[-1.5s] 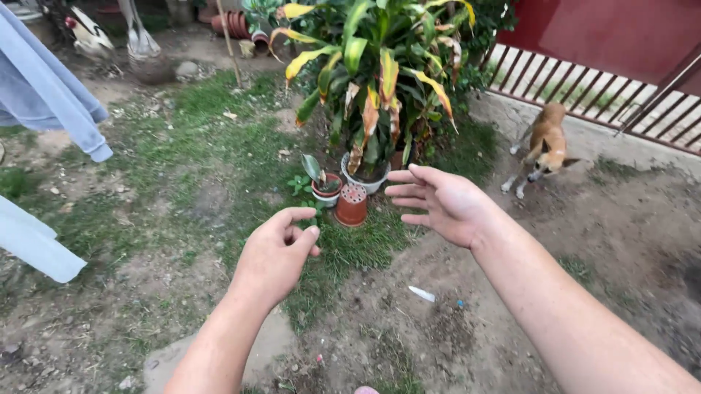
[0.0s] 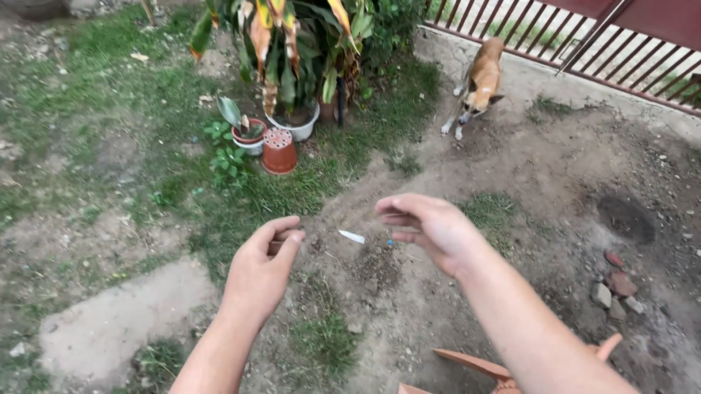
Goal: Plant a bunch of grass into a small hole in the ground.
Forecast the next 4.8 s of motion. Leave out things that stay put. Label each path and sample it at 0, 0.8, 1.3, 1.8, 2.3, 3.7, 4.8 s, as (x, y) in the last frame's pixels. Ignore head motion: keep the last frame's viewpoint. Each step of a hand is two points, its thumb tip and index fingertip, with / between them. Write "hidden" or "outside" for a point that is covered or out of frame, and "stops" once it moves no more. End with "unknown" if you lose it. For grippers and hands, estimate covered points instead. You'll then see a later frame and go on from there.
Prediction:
bunch of long green grass: (325, 339) (325, 339) (325, 339) (359, 345) (347, 334) (310, 344) (279, 366)
left hand: (297, 235)/(294, 220) (289, 328)/(293, 313) (328, 358)/(329, 344) (362, 367)/(351, 342) (342, 335)/(339, 339) (317, 359)/(299, 352) (320, 364)/(310, 348)
right hand: (396, 197)/(381, 201) (388, 322)/(379, 319) (378, 356)/(375, 346) (363, 379)/(367, 348) (346, 355)/(347, 344) (337, 328)/(338, 326) (333, 339)/(339, 333)

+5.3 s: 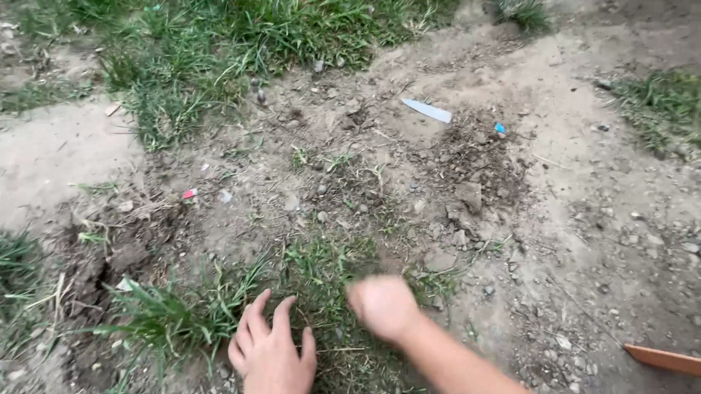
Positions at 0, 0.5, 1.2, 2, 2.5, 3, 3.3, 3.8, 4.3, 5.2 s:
left hand: (307, 333)/(288, 293) (317, 334)/(296, 293) (314, 330)/(297, 300) (222, 333)/(229, 289) (265, 320)/(280, 231) (262, 332)/(275, 235) (264, 328)/(276, 232) (267, 328)/(281, 235) (280, 303)/(277, 241) (269, 327)/(274, 232)
right hand: (350, 301)/(364, 310) (360, 290)/(387, 266) (357, 319)/(379, 310) (368, 303)/(375, 305) (330, 270)/(372, 262) (311, 292)/(320, 298) (315, 267)/(348, 266) (358, 285)/(372, 289) (307, 243)/(316, 231) (271, 266)/(284, 236)

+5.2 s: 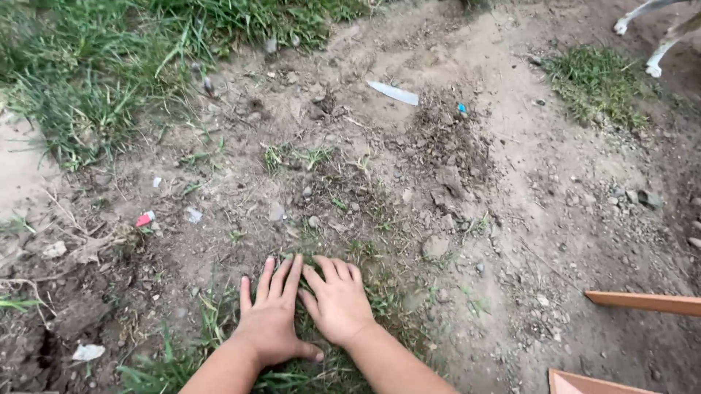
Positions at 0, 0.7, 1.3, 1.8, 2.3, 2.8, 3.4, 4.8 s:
left hand: (319, 365)/(296, 260) (322, 369)/(300, 262) (370, 386)/(369, 304) (356, 344)/(347, 336) (301, 339)/(300, 295) (313, 334)/(318, 294) (402, 321)/(389, 270) (328, 306)/(321, 302)
right hand: (300, 297)/(307, 262) (341, 320)/(356, 321) (367, 364)/(399, 328) (374, 352)/(380, 355) (365, 318)/(388, 284) (386, 303)/(387, 290) (423, 316)/(432, 327) (431, 346)/(430, 351)

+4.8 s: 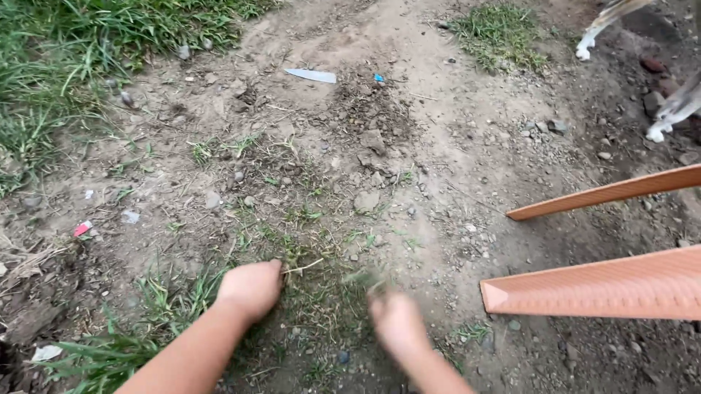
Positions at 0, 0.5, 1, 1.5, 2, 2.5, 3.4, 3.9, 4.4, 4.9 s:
bunch of long green grass: (148, 326) (100, 366) (111, 353) (78, 350) (77, 347) (106, 331) (232, 310) (139, 307) (146, 305) (120, 293)
left hand: (275, 281)/(270, 280) (215, 313)/(193, 298) (199, 343)/(163, 316) (193, 335)/(166, 303) (181, 340)/(162, 293) (218, 340)/(205, 282) (264, 324)/(230, 263) (170, 308)/(127, 292) (202, 335)/(169, 281) (208, 325)/(174, 280)
right hand: (372, 294)/(376, 300) (277, 297)/(307, 252) (278, 303)/(291, 300) (263, 290)/(294, 286) (271, 355)/(293, 346) (309, 332)/(338, 325) (305, 327)/(339, 323) (327, 284)/(336, 282) (233, 293)/(242, 286) (316, 229)/(312, 243)

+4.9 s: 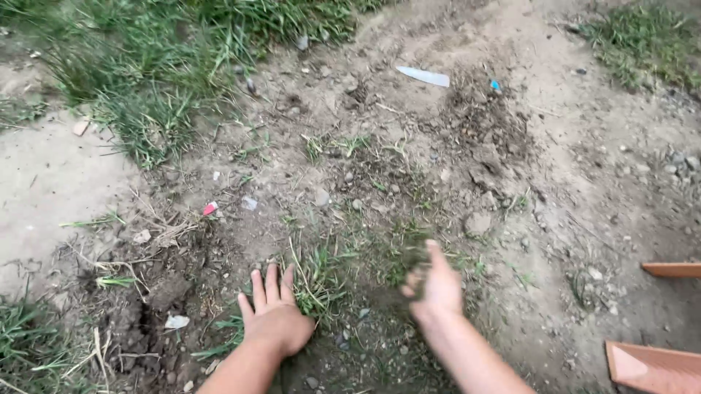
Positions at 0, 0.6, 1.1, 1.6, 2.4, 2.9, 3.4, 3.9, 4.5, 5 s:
bunch of long green grass: (301, 295) (291, 264) (296, 255) (298, 253) (291, 240) (340, 247) (323, 275) (337, 279) (317, 273) outside
small handful of grass scraps: hidden hidden hidden hidden hidden hidden hidden hidden (466, 214) (382, 163)
left hand: (308, 314)/(279, 262) (313, 279)/(269, 239) (321, 271)/(276, 235) (320, 270)/(276, 236) (307, 256)/(272, 223) (359, 259)/(324, 233) (336, 303)/(298, 257) (347, 316)/(319, 271) (339, 247)/(328, 244) outside/(8, 246)
right hand: (426, 238)/(418, 251) (371, 252)/(383, 248) (347, 218)/(368, 209) (410, 226)/(422, 218) (381, 269)/(402, 257) (367, 307)/(398, 254) (427, 294)/(435, 300) (436, 289)/(454, 299) (466, 171)/(469, 190) (325, 41)/(364, 79)

